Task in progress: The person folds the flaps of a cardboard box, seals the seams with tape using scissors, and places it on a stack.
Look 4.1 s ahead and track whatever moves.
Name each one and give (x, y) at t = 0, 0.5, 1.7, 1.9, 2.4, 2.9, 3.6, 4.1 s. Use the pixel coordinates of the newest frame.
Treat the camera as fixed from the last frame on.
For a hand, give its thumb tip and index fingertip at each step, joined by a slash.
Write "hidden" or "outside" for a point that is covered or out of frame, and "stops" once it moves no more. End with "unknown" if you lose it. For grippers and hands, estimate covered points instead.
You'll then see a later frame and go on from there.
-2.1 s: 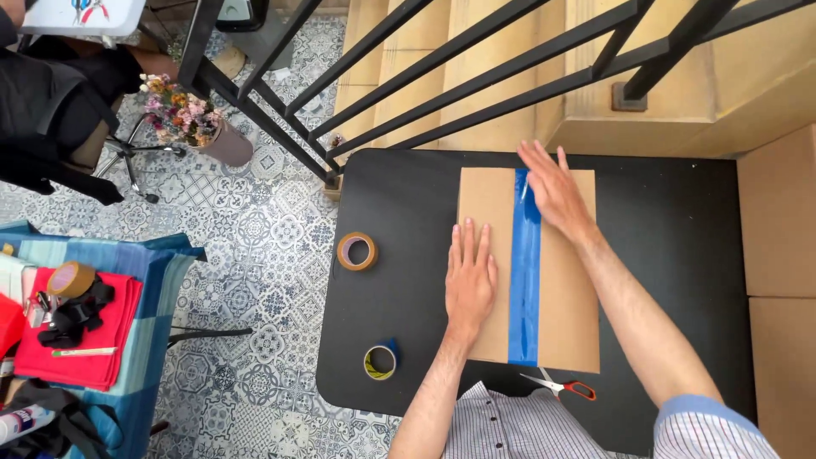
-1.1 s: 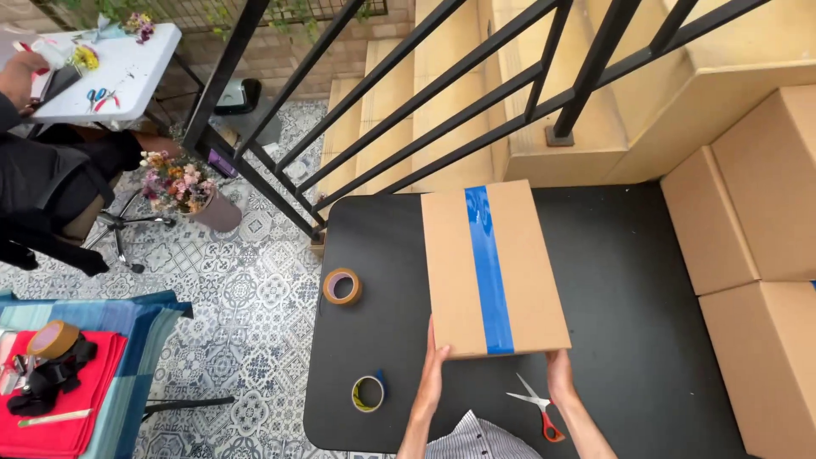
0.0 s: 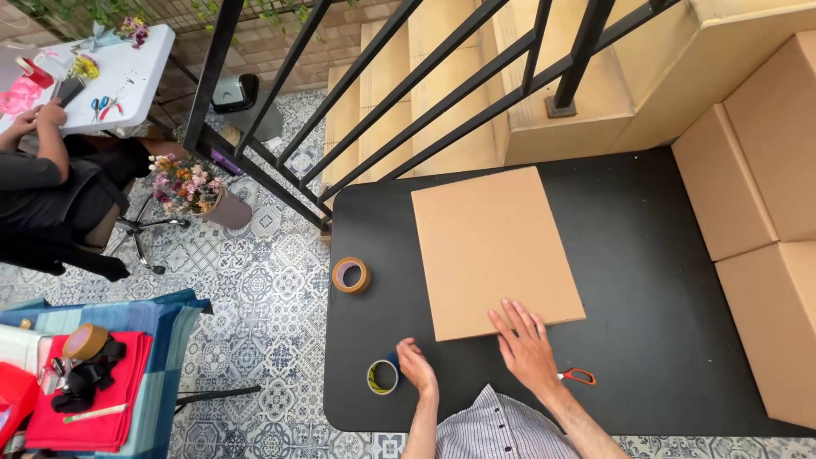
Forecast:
left hand: (404, 342)/(420, 338) (445, 319)/(429, 299) (395, 330)/(406, 316) (465, 342)/(468, 335) (479, 333)/(457, 331) (472, 295)/(464, 296) (471, 239)/(467, 223) (453, 214)/(450, 183)
right hand: (503, 336)/(494, 310) (554, 334)/(564, 322) (499, 352)/(482, 342) (494, 351)/(491, 344) (492, 338)/(512, 334) (486, 303)/(495, 291) (487, 301)/(494, 289) (512, 297)/(532, 265)

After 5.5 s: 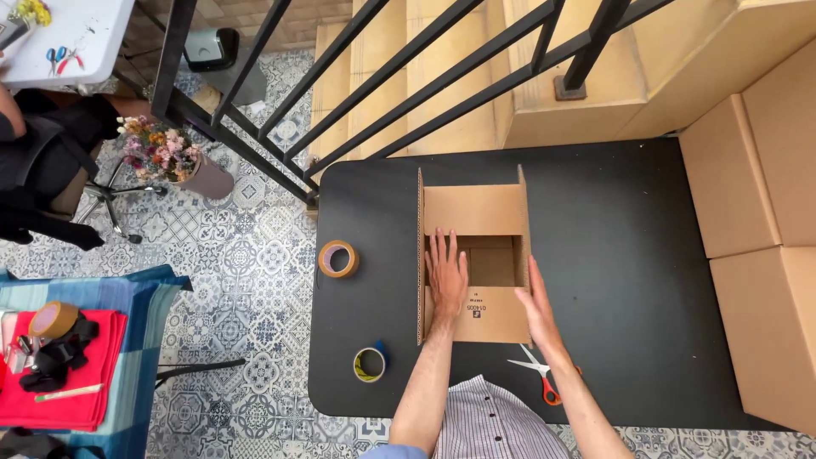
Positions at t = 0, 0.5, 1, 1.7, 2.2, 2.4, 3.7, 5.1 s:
blue tape roll: (370, 363) (370, 363) (370, 363) (370, 363) (370, 363) (370, 363) (417, 288) (482, 285)
left hand: (461, 254)/(452, 231) (461, 255)/(455, 232) (484, 264)/(481, 231) (480, 285)/(451, 251) (469, 284)/(456, 258) (455, 314)/(446, 286) (428, 309)/(426, 304) (482, 306)/(484, 302)
right hand: (517, 288)/(531, 257) (475, 300)/(493, 264) (478, 302)/(493, 267) (497, 291)/(493, 268) (474, 322)/(492, 270) (472, 322)/(491, 269) (472, 324)/(492, 273) (496, 289)/(497, 285)

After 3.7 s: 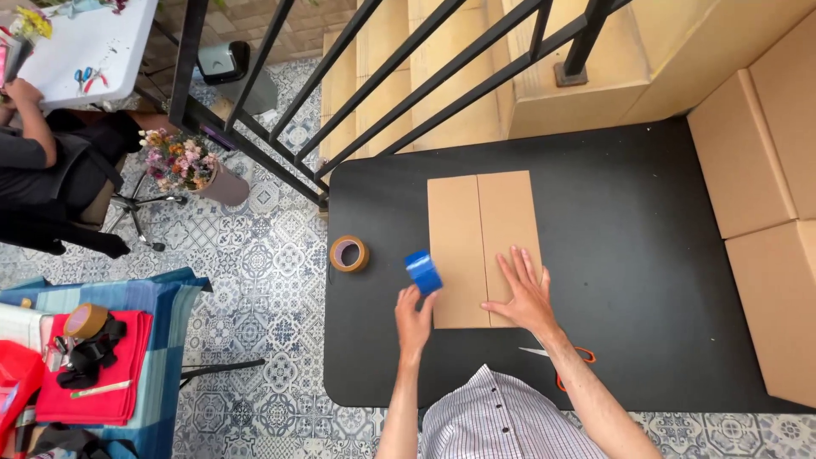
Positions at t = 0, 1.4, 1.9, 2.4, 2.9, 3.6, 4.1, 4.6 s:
blue tape roll: (423, 273) (486, 267) (482, 266) (478, 268) (486, 265) (486, 258) (477, 241) (476, 225)
left hand: (435, 293)/(433, 288) (488, 289)/(490, 286) (487, 285)/(488, 283) (489, 288)/(484, 284) (483, 286)/(487, 285) (477, 281)/(482, 288) (488, 273)/(490, 271) (486, 252)/(483, 262)
right hand: (479, 308)/(498, 257) (501, 271)/(502, 268) (497, 281)/(500, 284) (498, 278)/(498, 280) (498, 279)/(487, 265) (496, 302)/(488, 299) (502, 257)/(497, 256) (493, 184)/(494, 180)

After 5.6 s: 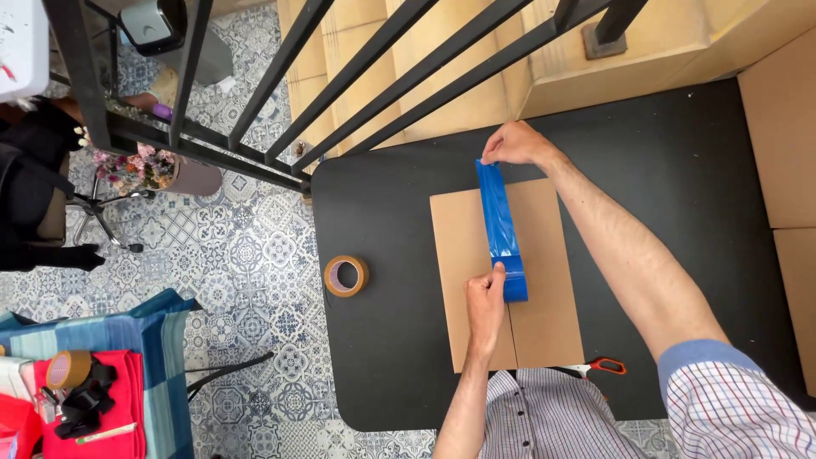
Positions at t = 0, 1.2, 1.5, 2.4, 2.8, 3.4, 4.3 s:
blue tape roll: (510, 279) (509, 279) (509, 282) (508, 283) (510, 285) (505, 306) (511, 349)
left hand: (502, 266)/(495, 301) (509, 288)/(507, 307) (511, 289)/(506, 308) (509, 287)/(504, 304) (488, 318)/(496, 310) (508, 377)/(517, 352) (510, 372)/(510, 347)
right hand: (482, 165)/(483, 160) (478, 186)/(485, 183) (476, 150)/(474, 179) (571, 199)/(529, 211) (500, 311)/(501, 282) (500, 327)/(495, 313) (502, 358)/(501, 352)

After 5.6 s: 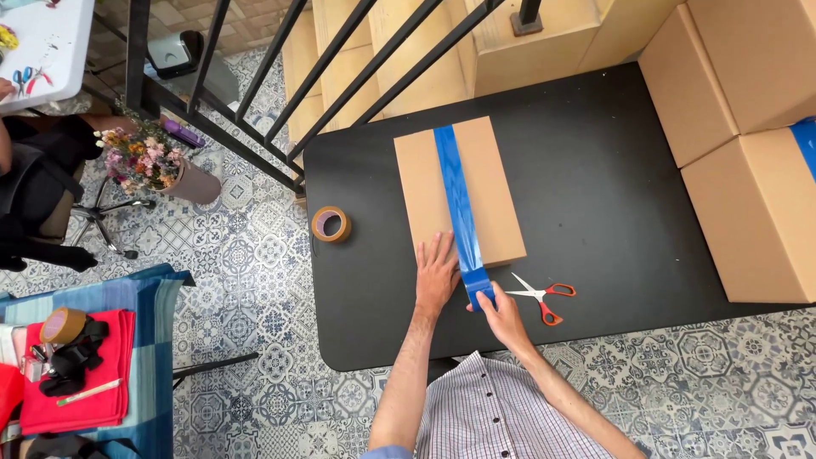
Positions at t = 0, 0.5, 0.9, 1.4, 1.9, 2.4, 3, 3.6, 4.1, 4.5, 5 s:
blue tape roll: (478, 289) (485, 303) (482, 307) (480, 313) (481, 309) (479, 306) (477, 286) (475, 286) (472, 296) stops
orange-handled scissors: (539, 296) (539, 296) (539, 296) (539, 296) (539, 296) (539, 296) (539, 296) (546, 302) (552, 305) (537, 292) (512, 277)
left hand: (462, 271)/(465, 247) (463, 271)/(467, 246) (463, 270)/(466, 244) (461, 271)/(465, 243) (450, 267)/(450, 232) (480, 262)/(447, 227) (481, 264)/(447, 226) (464, 288)/(457, 291) (477, 290)/(486, 299) stops
right hand: (476, 293)/(474, 301) (479, 306)/(479, 314) (474, 306)/(477, 319) (477, 314)/(475, 322) (475, 315)/(478, 320) (473, 315)/(477, 309) (489, 304)/(485, 290) (553, 321)/(560, 296) (560, 314)/(556, 300) (545, 314)/(543, 296) (524, 297)/(526, 282)

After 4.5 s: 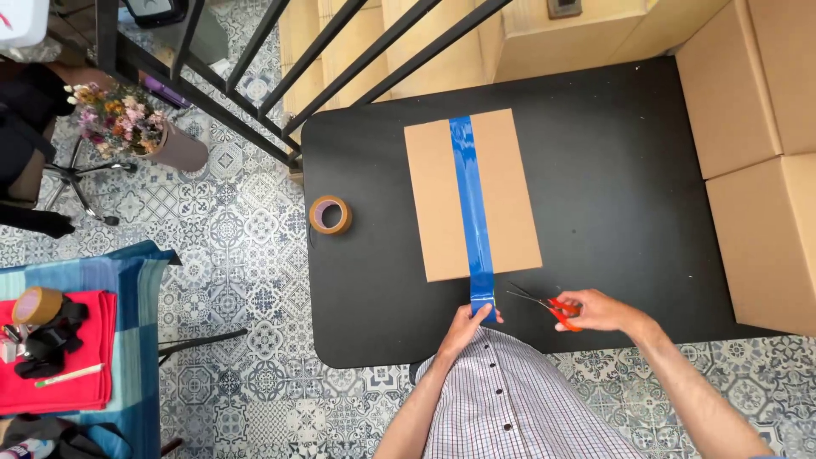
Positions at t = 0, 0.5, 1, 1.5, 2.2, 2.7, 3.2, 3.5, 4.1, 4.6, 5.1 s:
blue tape roll: (483, 307) (483, 308) (485, 310) (479, 313) (369, 311) stops
orange-handled scissors: (548, 305) (525, 289) (521, 289) (519, 294) (537, 297) stops
left hand: (490, 304)/(500, 314) (491, 306)/(501, 316) (491, 308)/(501, 317) (488, 312)/(495, 324) (390, 307)/(381, 309) (471, 285)/(469, 285) (478, 275)/(479, 284) (479, 283)/(462, 295) (483, 276)/(453, 241) stops
right hand: (557, 330)/(555, 309) (539, 313)/(539, 295) (532, 313)/(535, 296) (534, 317)/(534, 300) (533, 308)/(533, 291) (487, 281)/(484, 285) (484, 278)/(485, 285) (485, 278)/(486, 284) (487, 278)/(501, 291) (492, 274)/(506, 244) (485, 275)/(504, 248)

